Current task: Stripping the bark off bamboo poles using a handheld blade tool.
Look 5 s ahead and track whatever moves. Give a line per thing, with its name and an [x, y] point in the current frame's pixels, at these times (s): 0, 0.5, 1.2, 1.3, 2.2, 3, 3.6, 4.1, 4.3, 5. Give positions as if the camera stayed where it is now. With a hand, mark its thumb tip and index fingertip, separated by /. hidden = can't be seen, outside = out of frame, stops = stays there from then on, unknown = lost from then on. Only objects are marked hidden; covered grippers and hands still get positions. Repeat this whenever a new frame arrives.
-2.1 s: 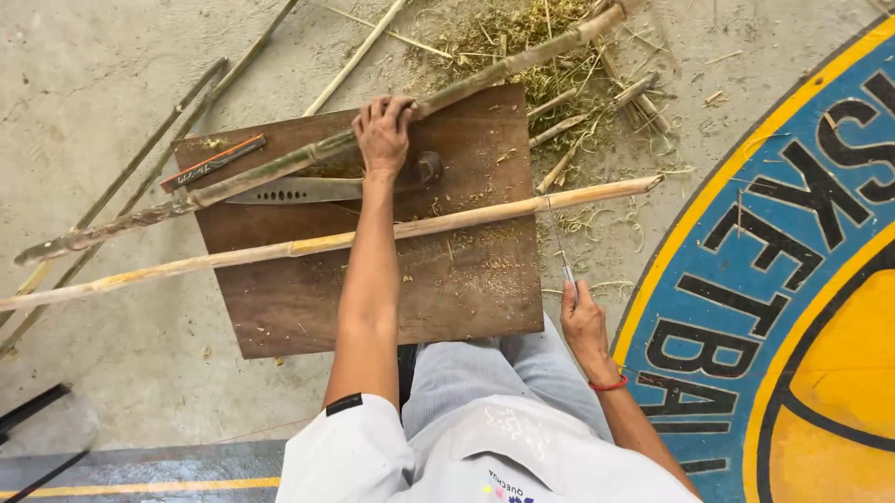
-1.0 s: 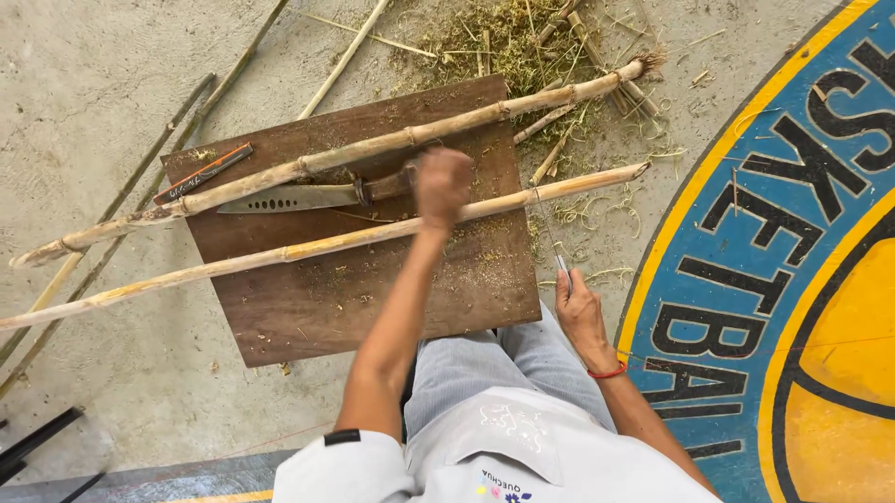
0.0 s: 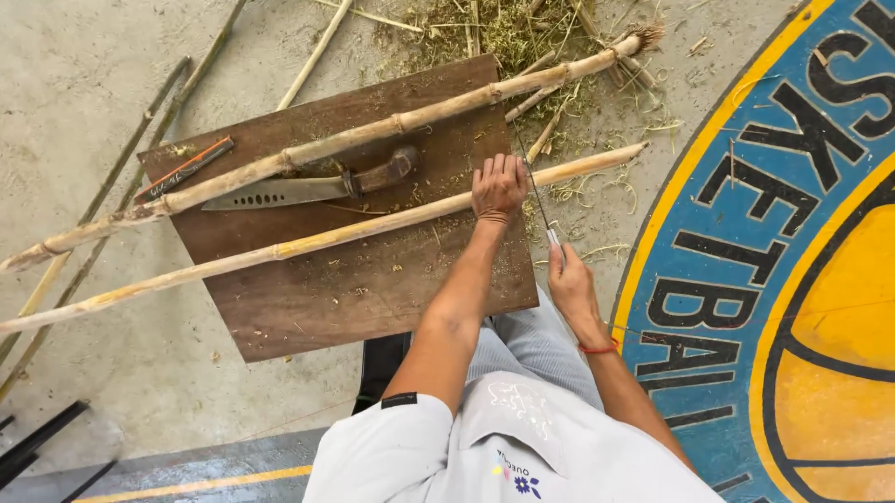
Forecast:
small hand saw with thin blade: [550, 231] [538, 203] [576, 287] [578, 293] [569, 288] [542, 229] [545, 227] [547, 209] [545, 213] [540, 223]
left hand: [520, 165]/[514, 171] [517, 163]/[510, 174] [514, 166]/[508, 174] [514, 166]/[508, 174] [511, 169]/[505, 176] [509, 175]/[503, 180] [517, 204]/[512, 185] [525, 182]/[518, 175] [526, 159]/[517, 170] [519, 157]/[513, 165]
right hand: [552, 248]/[558, 259] [542, 215]/[547, 225] [585, 309]/[587, 326] [589, 316]/[588, 336] [579, 315]/[579, 330] [547, 240]/[552, 251] [551, 243]/[556, 254] [550, 223]/[554, 238] [549, 226]/[551, 239] [544, 238]/[550, 237]

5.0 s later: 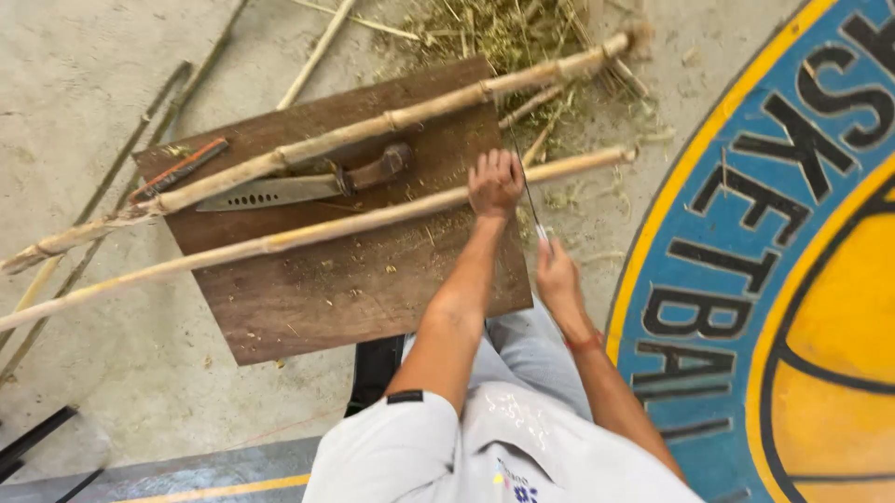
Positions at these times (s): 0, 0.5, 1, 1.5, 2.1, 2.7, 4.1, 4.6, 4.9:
small hand saw with thin blade: [538, 226] [541, 250] [545, 219] [552, 238] [541, 213] [531, 193] [556, 277] [532, 211] [532, 203]
right hand: [543, 242]/[549, 241] [542, 264]/[542, 269] [554, 234]/[557, 248] [562, 249]/[567, 263] [543, 223]/[550, 236] [539, 202]/[543, 217] [564, 298]/[565, 314] [536, 226]/[540, 240] [537, 213]/[540, 227]

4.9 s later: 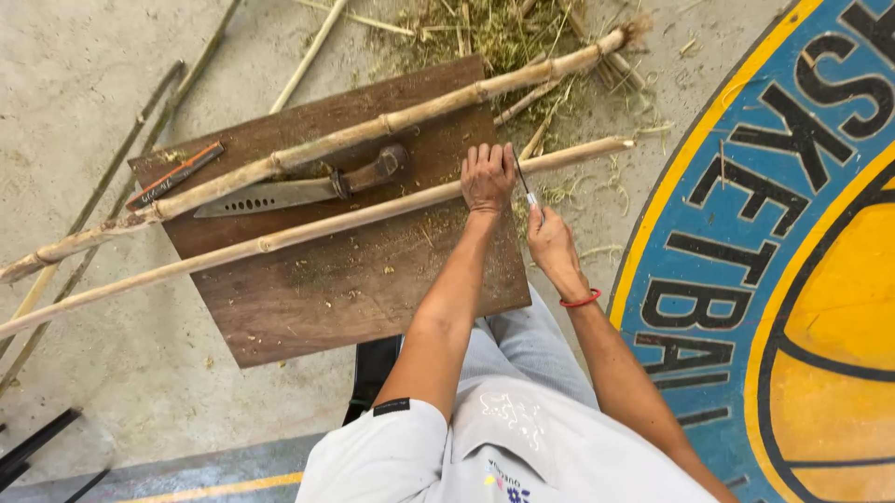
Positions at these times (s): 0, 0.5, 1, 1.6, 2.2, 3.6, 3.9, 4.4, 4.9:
small hand saw with thin blade: [529, 194] [545, 238] [527, 195] [544, 246] [551, 262] [520, 179] [526, 203] [550, 237] [547, 263]
right hand: [533, 205]/[537, 219] [552, 254]/[557, 267] [535, 204]/[539, 218] [552, 261]/[558, 277] [562, 274]/[566, 294] [522, 187]/[527, 203] [532, 217]/[538, 231] [555, 254]/[559, 271] [558, 282]/[564, 303]

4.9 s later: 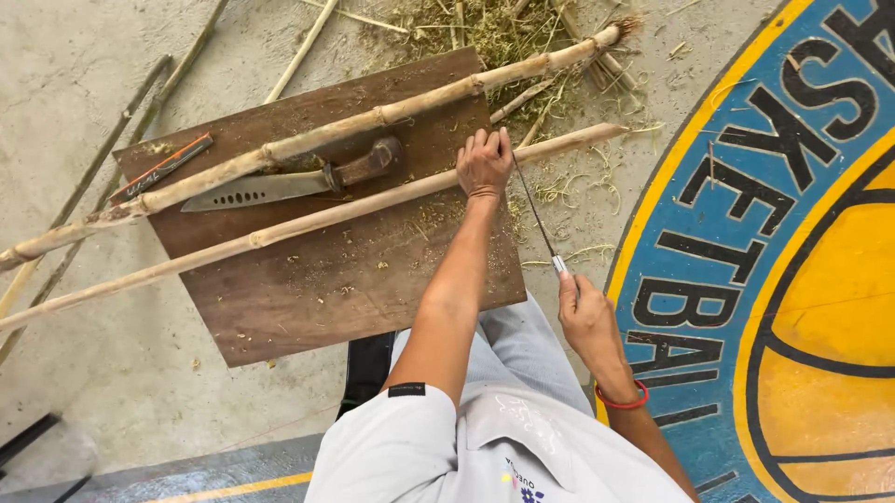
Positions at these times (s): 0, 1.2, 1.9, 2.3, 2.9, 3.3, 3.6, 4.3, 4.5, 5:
small hand saw with thin blade: [554, 256] [544, 242] [588, 277] [567, 263] [521, 165] [528, 166] [523, 158] [539, 154] [539, 206] [548, 229]
right hand: [565, 275]/[570, 296] [553, 260]/[559, 275] [600, 291]/[593, 322] [580, 282]/[576, 311] [522, 168]/[528, 182] [530, 161]/[533, 192] [525, 174]/[528, 188] [551, 154]/[551, 187] [548, 221]/[552, 237] [558, 247]/[565, 266]

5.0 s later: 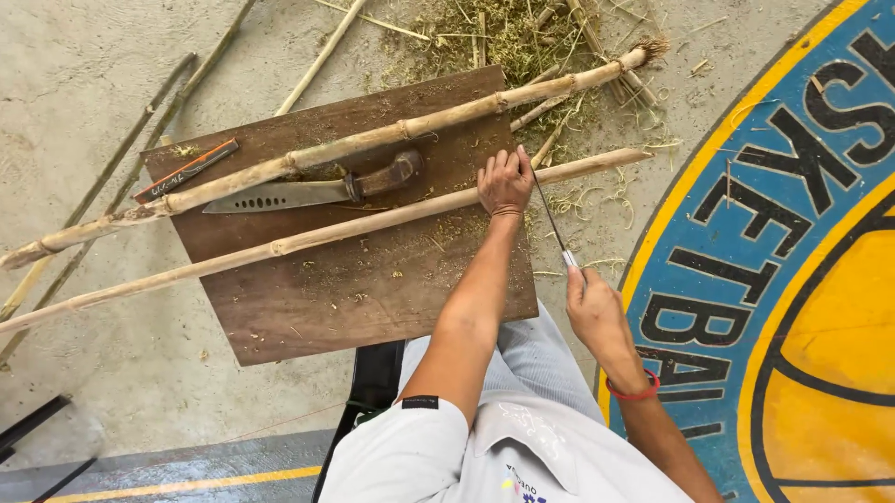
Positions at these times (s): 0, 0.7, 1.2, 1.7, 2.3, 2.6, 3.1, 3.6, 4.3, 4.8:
slim peeled bamboo pole: [320, 236] [320, 240] [321, 242] [315, 239] [315, 238] [323, 235] [322, 235] [321, 225] [314, 216] [314, 214]
small hand saw with thin blade: [565, 250] [548, 202] [543, 160] [553, 165] [560, 163] [562, 199] [568, 249] [569, 248] [568, 251] [568, 258]
left hand: [522, 149]/[519, 165] [524, 151]/[520, 166] [524, 152]/[518, 168] [523, 156]/[515, 169] [531, 188]/[519, 187] [539, 194]/[528, 183] [529, 163]/[515, 163] [528, 144]/[509, 156] stops
right hand: [574, 269]/[580, 287] [557, 198]/[560, 231] [543, 162]/[546, 171] [555, 149]/[552, 170] [562, 146]/[560, 173] [564, 213]/[569, 231] [574, 269]/[570, 283] [574, 267]/[572, 284] [578, 271]/[571, 292] [577, 277]/[571, 297]

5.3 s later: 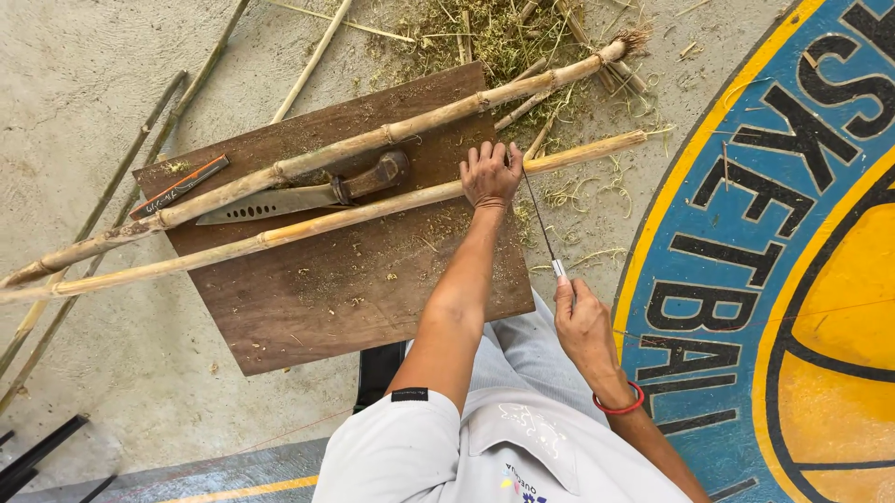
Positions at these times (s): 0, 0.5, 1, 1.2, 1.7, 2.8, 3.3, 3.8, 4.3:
slim peeled bamboo pole: [309, 228] [309, 229] [312, 229] [310, 229] [308, 234] [311, 244] [312, 251] stops
small hand saw with thin blade: [554, 260] [548, 237] [555, 242] [542, 211] [535, 208] [541, 211] [545, 223] [547, 226] [552, 240]
right hand: [561, 280]/[562, 298] [555, 256]/[558, 271] [560, 258]/[563, 275] [546, 224]/[549, 233] [539, 221]/[541, 236] [547, 228]/[552, 240] [550, 242]/[556, 251] [554, 239]/[558, 251] [558, 257]/[563, 266]

